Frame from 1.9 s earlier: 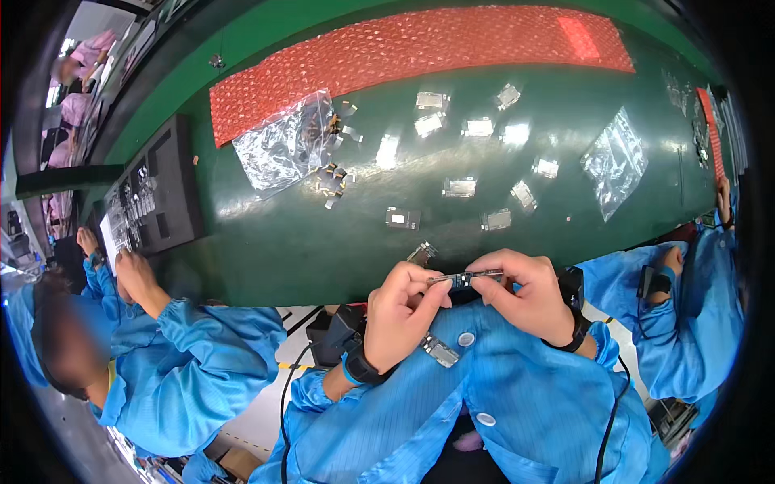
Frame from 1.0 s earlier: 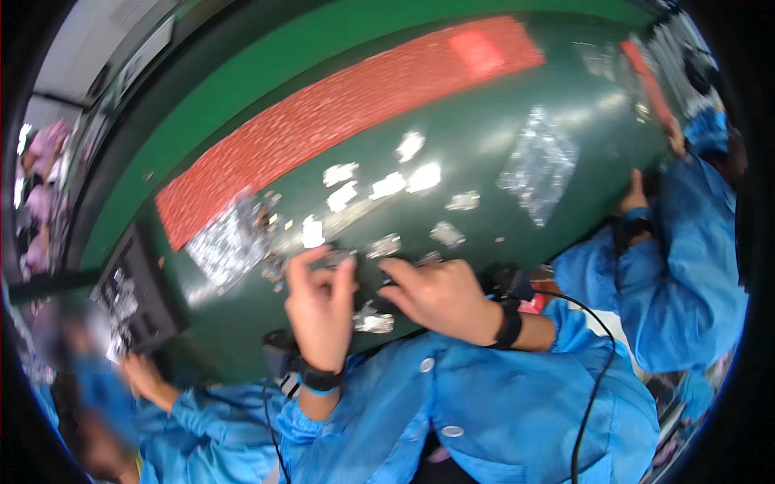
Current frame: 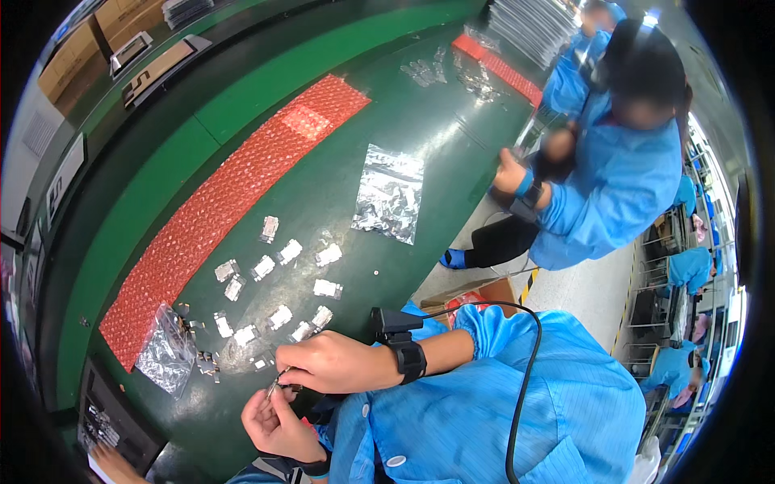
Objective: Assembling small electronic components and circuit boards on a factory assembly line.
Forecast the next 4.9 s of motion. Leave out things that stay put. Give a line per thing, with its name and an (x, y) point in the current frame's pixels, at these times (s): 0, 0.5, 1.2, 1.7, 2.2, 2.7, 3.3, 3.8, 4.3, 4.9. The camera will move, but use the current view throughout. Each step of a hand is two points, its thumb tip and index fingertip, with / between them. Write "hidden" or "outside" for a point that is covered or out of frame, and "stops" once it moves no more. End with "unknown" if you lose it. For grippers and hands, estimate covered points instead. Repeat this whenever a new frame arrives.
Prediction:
small circuit board panel remnant: (275, 386) (270, 370) hidden hidden hidden hidden hidden hidden hidden hidden
red bubble wrap package of boards: hidden hidden hidden hidden hidden hidden hidden hidden (200, 56) (242, 176)
left hand: (274, 391)/(262, 389) (274, 384)/(260, 384) (283, 376)/(266, 362) (253, 398)/(239, 394) (245, 374)/(244, 378) (221, 384)/(221, 386) (240, 404)/(242, 405) (274, 405)/(269, 404) (343, 398)/(306, 357) (125, 309)/(110, 315)
right hand: (287, 379)/(293, 370) (300, 324)/(295, 319) (271, 254)/(259, 240) (287, 333)/(268, 334) (280, 354)/(266, 349) (230, 293)/(211, 284) unknown

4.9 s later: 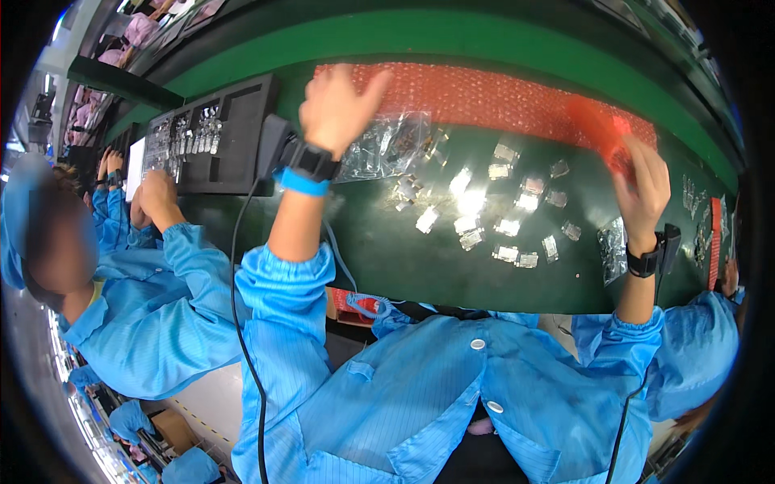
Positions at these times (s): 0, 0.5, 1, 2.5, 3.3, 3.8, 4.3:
long red bubble wrap strip: (484, 98) (493, 85) (274, 58) (332, 323) (334, 303) (334, 303) hidden
red bubble wrap package of boards: (602, 131) (599, 152) (504, 91) (498, 104) (498, 104) (498, 104) (505, 101)
left hand: (382, 78)/(351, 67) (401, 53)/(392, 46) (193, 123)/(168, 103) (369, 310)/(373, 307) (329, 319)/(333, 317) (350, 299)/(359, 296) (484, 116)/(461, 88)
right hand: (619, 169)/(628, 142) (620, 196)/(627, 170) (525, 125)/(520, 98) (397, 359)/(384, 347) unknown

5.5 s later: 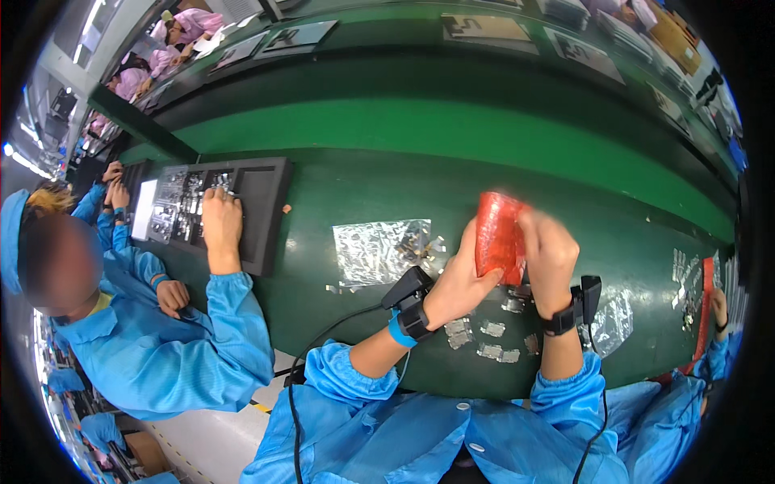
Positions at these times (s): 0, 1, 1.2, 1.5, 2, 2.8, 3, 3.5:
red bubble wrap package of boards: (501, 237) (486, 217) (495, 227) (498, 232) (493, 220) (509, 212) (506, 210) (503, 206)
left hand: (503, 268)/(493, 213) (489, 256)/(463, 197) (497, 265)/(475, 206) (498, 275)/(476, 217) (475, 254)/(479, 208) (485, 200)/(492, 188) (494, 190)/(497, 180) (456, 177)/(442, 147)
right hand: (521, 228)/(526, 217) (520, 228)/(530, 192) (523, 225)/(536, 190) (523, 227)/(531, 188) (541, 214)/(532, 195) (585, 196)/(589, 179) (542, 210)/(548, 189) (498, 242)/(513, 173)

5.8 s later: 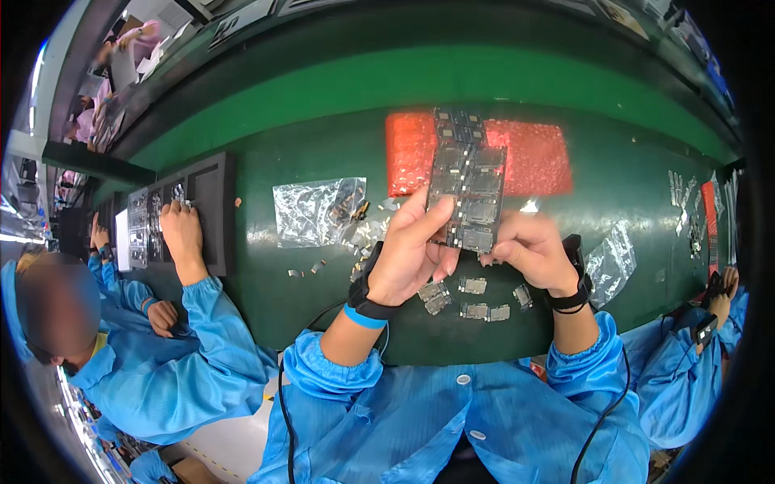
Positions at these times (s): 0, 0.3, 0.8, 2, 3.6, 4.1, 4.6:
circuit board panel with silver shields: (466, 198) (454, 194) (473, 204) (468, 225) (486, 296) (441, 305) (471, 326)
thin black panel edge strip: (500, 201) (491, 198) (507, 212) (502, 229) (523, 319) (563, 377) hidden
left hand: (445, 196)/(460, 189) (433, 193)/(450, 190) (447, 196)/(463, 192) (442, 187)/(459, 182) (467, 222)/(491, 252) (452, 245)/(454, 281) (472, 276)/(462, 296)
right hand: (495, 248)/(494, 256) (489, 237)/(498, 248) (502, 244)/(499, 258) (504, 234)/(503, 246) (542, 279)/(534, 296) (586, 373)/(577, 378) (541, 390)/(541, 401)

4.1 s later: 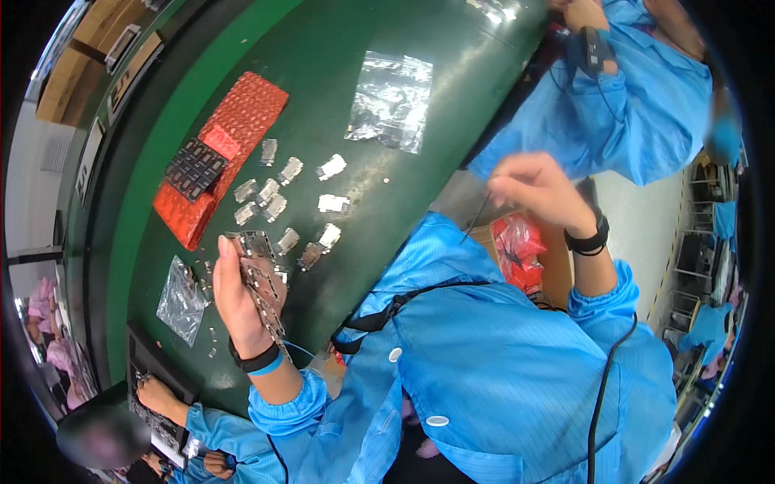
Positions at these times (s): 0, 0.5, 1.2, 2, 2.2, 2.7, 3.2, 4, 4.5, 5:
circuit board panel with silver shields: (260, 284) (304, 274) (251, 231) (252, 215) (255, 213) (259, 219) (253, 223) (267, 207) (236, 213) (282, 189)
left hand: (219, 240)/(245, 260) (254, 243)/(273, 262) (208, 215)/(227, 217) (218, 208)/(220, 218) (221, 207)/(220, 215) (218, 201)/(231, 204) (210, 202)/(228, 194) (221, 195)/(220, 204) (195, 206)/(210, 202) (236, 179)/(234, 186)
right hand: (494, 188)/(497, 200) (521, 235)/(535, 241) (236, 194)/(244, 189) (237, 180)/(243, 170) (238, 178)/(245, 169) (241, 180)/(249, 180) (239, 177)/(245, 181) (232, 166)/(240, 158) (278, 177)/(270, 170) (271, 157)/(272, 156)

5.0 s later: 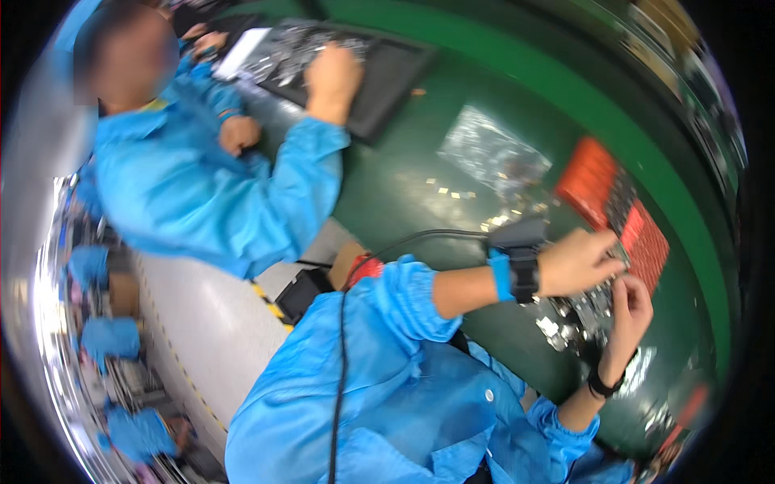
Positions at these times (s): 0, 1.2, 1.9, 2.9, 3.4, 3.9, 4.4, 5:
circuit board panel with silver shields: (596, 296) (597, 228) (586, 232) (589, 245) (580, 230) (587, 261) (587, 271) (577, 319)
small shielded circuit board: hidden hidden hidden (608, 262) (624, 310) (632, 315) stops
small shielded circuit board: hidden hidden hidden hidden hidden (591, 294) (579, 355) hidden
left hand: (617, 267)/(605, 252) (597, 178)/(609, 192) (592, 174)/(598, 180) (602, 229)/(596, 215) (599, 222)/(589, 209) (604, 253)/(598, 239) (601, 240)/(589, 245) (586, 306)/(569, 306)
right hand: (616, 284)/(616, 283) (574, 289)/(596, 261) (574, 313)/(610, 268) (597, 254)/(600, 260) (627, 308)/(632, 306) (587, 293)/(593, 300) (588, 356)/(595, 352) (599, 325)/(604, 313)

